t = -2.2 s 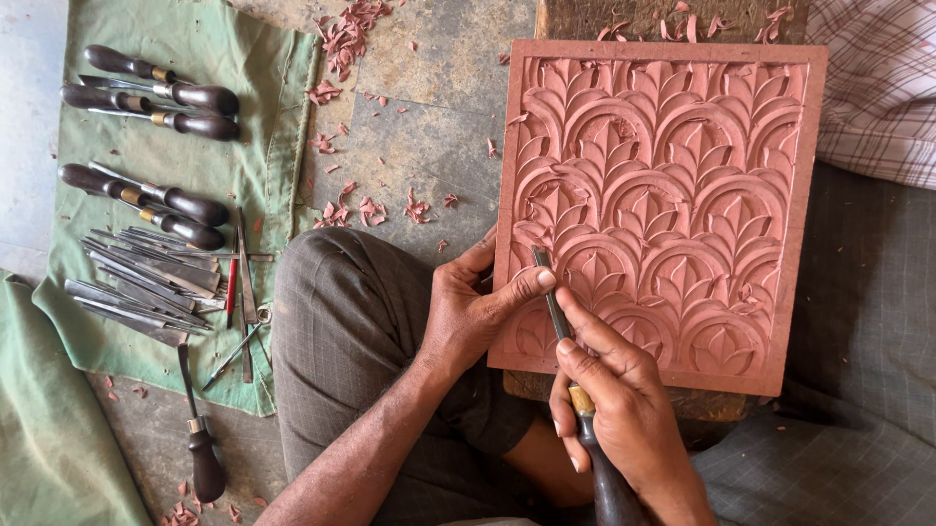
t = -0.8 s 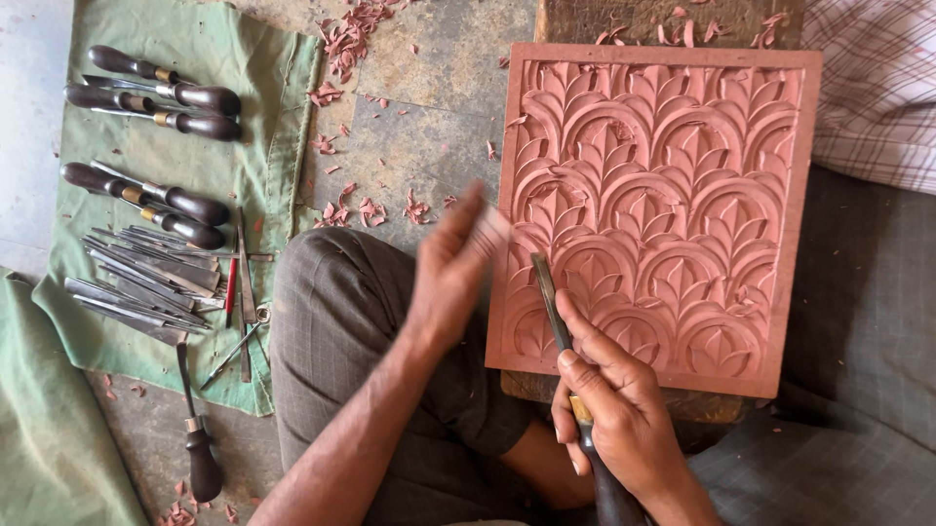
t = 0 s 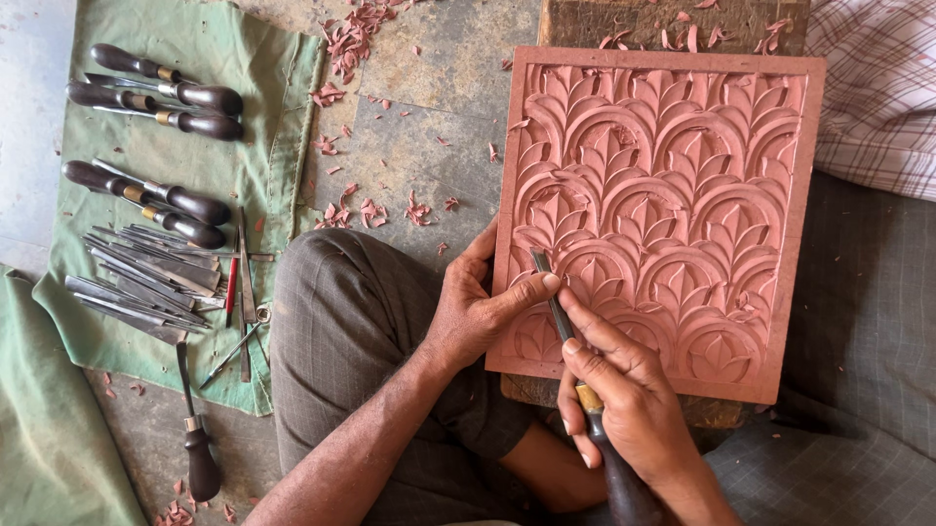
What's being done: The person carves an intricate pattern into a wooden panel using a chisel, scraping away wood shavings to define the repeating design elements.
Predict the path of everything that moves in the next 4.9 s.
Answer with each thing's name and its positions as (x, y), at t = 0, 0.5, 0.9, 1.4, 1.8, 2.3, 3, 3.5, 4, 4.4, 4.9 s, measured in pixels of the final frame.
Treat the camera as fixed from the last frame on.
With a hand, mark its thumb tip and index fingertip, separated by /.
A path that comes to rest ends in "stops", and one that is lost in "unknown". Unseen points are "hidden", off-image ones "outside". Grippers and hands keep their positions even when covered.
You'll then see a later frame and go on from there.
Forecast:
chisel with dark handle and brass ferrule: (588, 396) (592, 379) (590, 405) (582, 403) (584, 397) (578, 384) (575, 387) (585, 392) (585, 390) (590, 393) (575, 380)
left hand: (549, 279)/(533, 213) (538, 266)/(531, 211) (465, 193)/(470, 171) (552, 281)/(537, 217) (548, 280)/(531, 213) (537, 268)/(529, 212) (525, 270)/(515, 212) (546, 275)/(530, 209) (545, 274)/(526, 207) (548, 276)/(529, 208) (533, 265)/(522, 209)
right hand: (574, 346)/(555, 284) (574, 331)/(549, 279) (577, 358)/(570, 290) (570, 356)/(560, 293) (570, 349)/(552, 285) (558, 338)/(542, 275) (554, 345)/(535, 275) (572, 344)/(552, 283) (569, 339)/(552, 282) (573, 343)/(556, 282) (557, 333)/(539, 273)

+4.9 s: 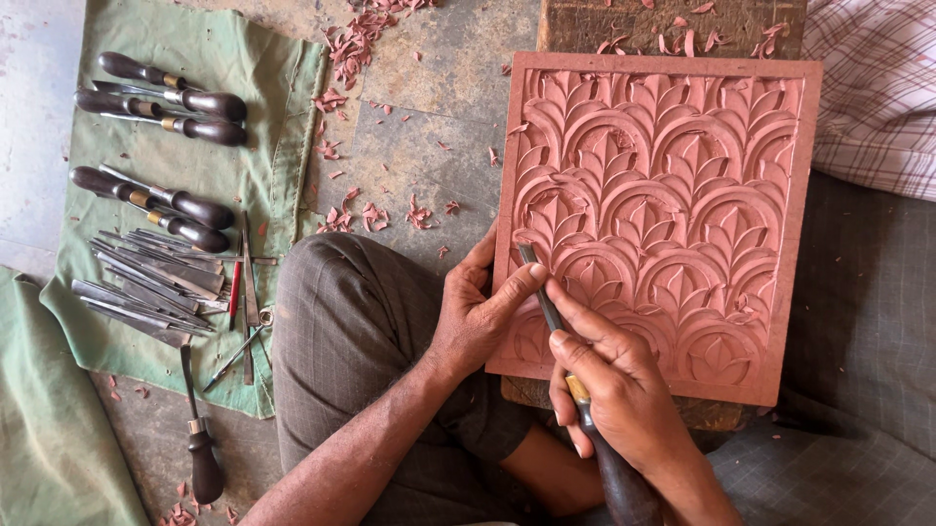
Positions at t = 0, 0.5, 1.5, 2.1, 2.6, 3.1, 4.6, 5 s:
chisel with dark handle and brass ferrule: (578, 387) (592, 398) (586, 387) (610, 392) (587, 403) (577, 395) (604, 444) (601, 436)
left hand: (536, 272)/(525, 216) (545, 281)/(530, 218) (539, 274)/(525, 214) (539, 247)/(473, 179) (547, 284)/(523, 212) (536, 275)/(520, 212) (625, 334)/(481, 206) (625, 328)/(483, 205)
right hand: (560, 340)/(541, 280) (575, 346)/(552, 285) (567, 337)/(544, 278) (601, 340)/(594, 276) (570, 353)/(552, 290) (558, 344)/(543, 284) (617, 399)/(626, 335) (614, 389)/(627, 327)

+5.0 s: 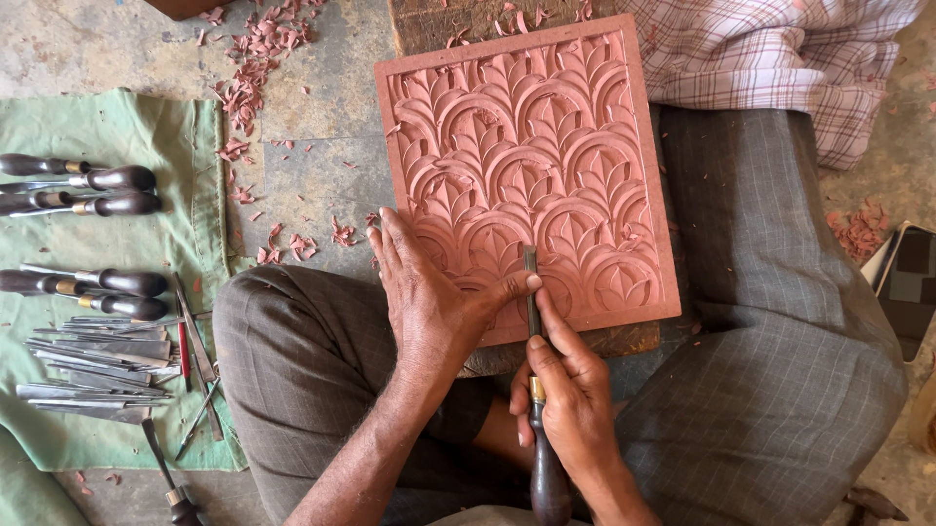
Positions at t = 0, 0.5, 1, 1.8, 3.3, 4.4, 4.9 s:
chisel with dark handle and brass ferrule: (538, 389) (533, 381) (530, 368) (540, 378) (545, 357) (549, 350) (538, 373)
left hand: (533, 287)/(381, 215) (533, 281)/(381, 215) (525, 268)/(381, 211) (531, 280)/(379, 215) (526, 263)/(377, 212) (520, 259)/(373, 212) (526, 277)/(375, 209)
right hand: (536, 342)/(538, 287) (532, 335)/(534, 281) (523, 321)/(526, 263) (534, 335)/(533, 280) (536, 312)/(528, 260) (536, 303)/(523, 255) (531, 330)/(530, 274)

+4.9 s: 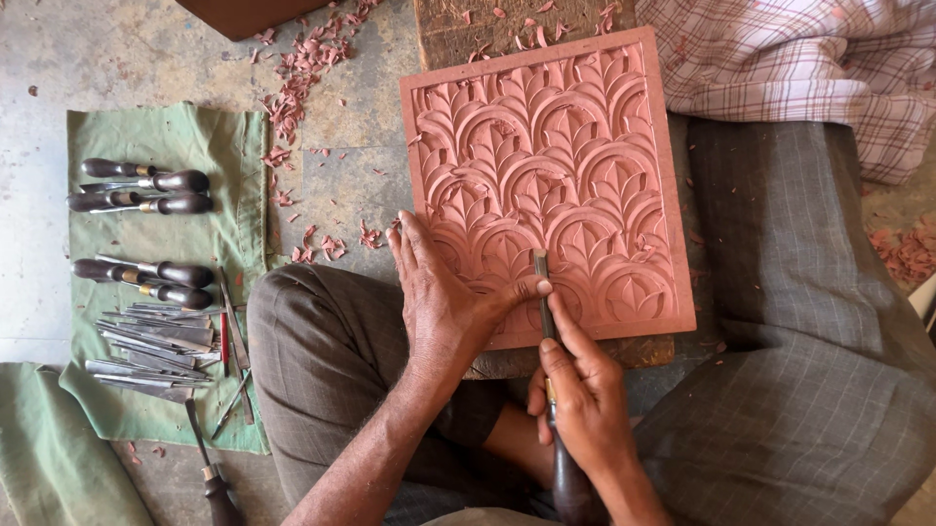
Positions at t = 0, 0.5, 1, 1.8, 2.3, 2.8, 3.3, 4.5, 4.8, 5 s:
chisel with dark handle and brass ferrule: (551, 390) (547, 389) (549, 388) (539, 363) (553, 383) (546, 362) (562, 379) (568, 375) (569, 370) (567, 364)
left hand: (544, 292)/(400, 218) (541, 291)/(399, 220) (542, 290)/(399, 221) (533, 268)/(402, 215) (542, 285)/(397, 221) (531, 268)/(397, 219) (544, 282)/(402, 220) (542, 277)/(397, 220) (539, 273)/(396, 219) (536, 270)/(396, 220)
right hand: (547, 345)/(549, 289) (541, 345)/(546, 288) (543, 343)/(547, 287) (532, 321)/(532, 268) (544, 335)/(542, 282) (535, 318)/(532, 264) (552, 333)/(549, 282) (556, 327)/(549, 277) (553, 321)/(544, 271) (550, 316)/(541, 267)

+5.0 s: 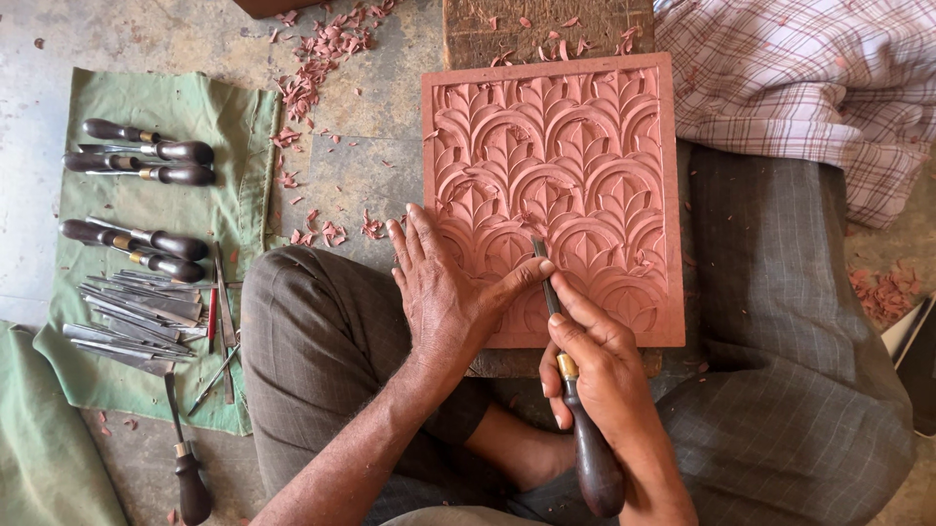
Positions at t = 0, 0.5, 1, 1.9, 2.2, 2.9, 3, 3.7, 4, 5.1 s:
carved reddish wooden panel: (553, 202) (551, 203) (548, 201) (564, 215) (556, 220) (530, 289) (527, 286) (531, 305) (523, 289) (534, 270)
chisel with dark handle and brass ferrule: (567, 367) (574, 370) (584, 356) (589, 488) outside outside outside outside (521, 502) (513, 452)
left hand: (545, 273)/(412, 210) (549, 277)/(411, 211) (546, 269)/(412, 210) (473, 326)/(462, 292) (466, 321)/(441, 332) (388, 360)/(336, 347) (416, 417)/(401, 383) (435, 414)/(448, 451) (473, 378)/(339, 286) (508, 358)/(362, 267)
right hand: (556, 318)/(550, 271) (561, 323)/(551, 276) (564, 311)/(542, 268) (602, 453)/(620, 385) (550, 503)/(542, 446) outside outside/(526, 520) outside/(480, 502) outside/(537, 453) (508, 471)/(518, 404)

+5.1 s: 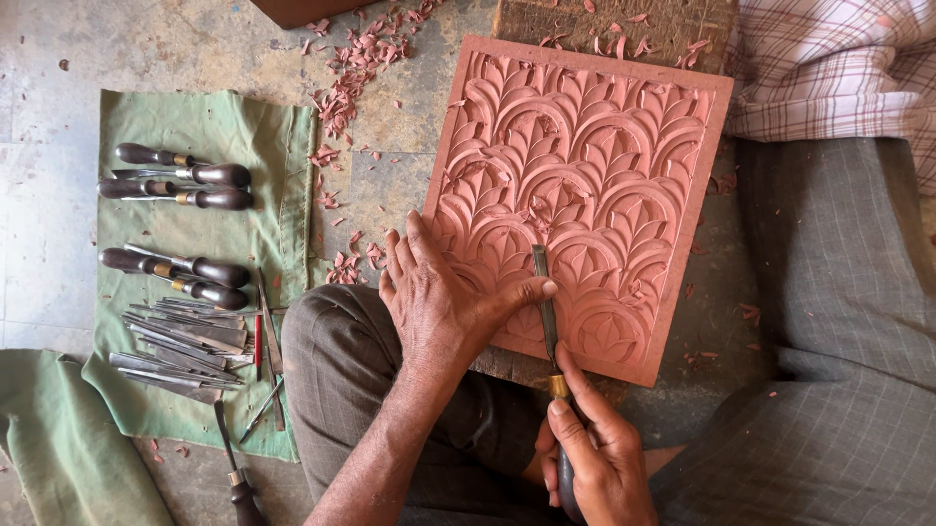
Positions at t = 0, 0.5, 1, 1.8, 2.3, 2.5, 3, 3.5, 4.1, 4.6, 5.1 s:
chisel with dark handle and brass ferrule: (559, 386) (560, 380) (568, 380) (572, 370) (567, 353) (565, 349) (572, 368) (565, 354) (570, 355) (576, 361) (575, 350)
left hand: (549, 294)/(406, 219) (548, 290)/(406, 218) (552, 288)/(406, 217) (550, 283)/(407, 218) (540, 270)/(403, 214) (535, 265)/(404, 213) (547, 280)/(402, 214) (539, 271)/(401, 212) (539, 272)/(399, 212) (543, 275)/(396, 215) (537, 268)/(395, 214)
right hand: (555, 401)/(560, 343) (555, 394)/(562, 339) (561, 396)/(563, 336) (568, 385)/(565, 326) (562, 372)/(559, 310) (566, 373)/(556, 306) (571, 382)/(562, 325) (565, 372)/(558, 311) (569, 367)/(559, 312) (579, 376)/(561, 319) (578, 362)/(560, 308)

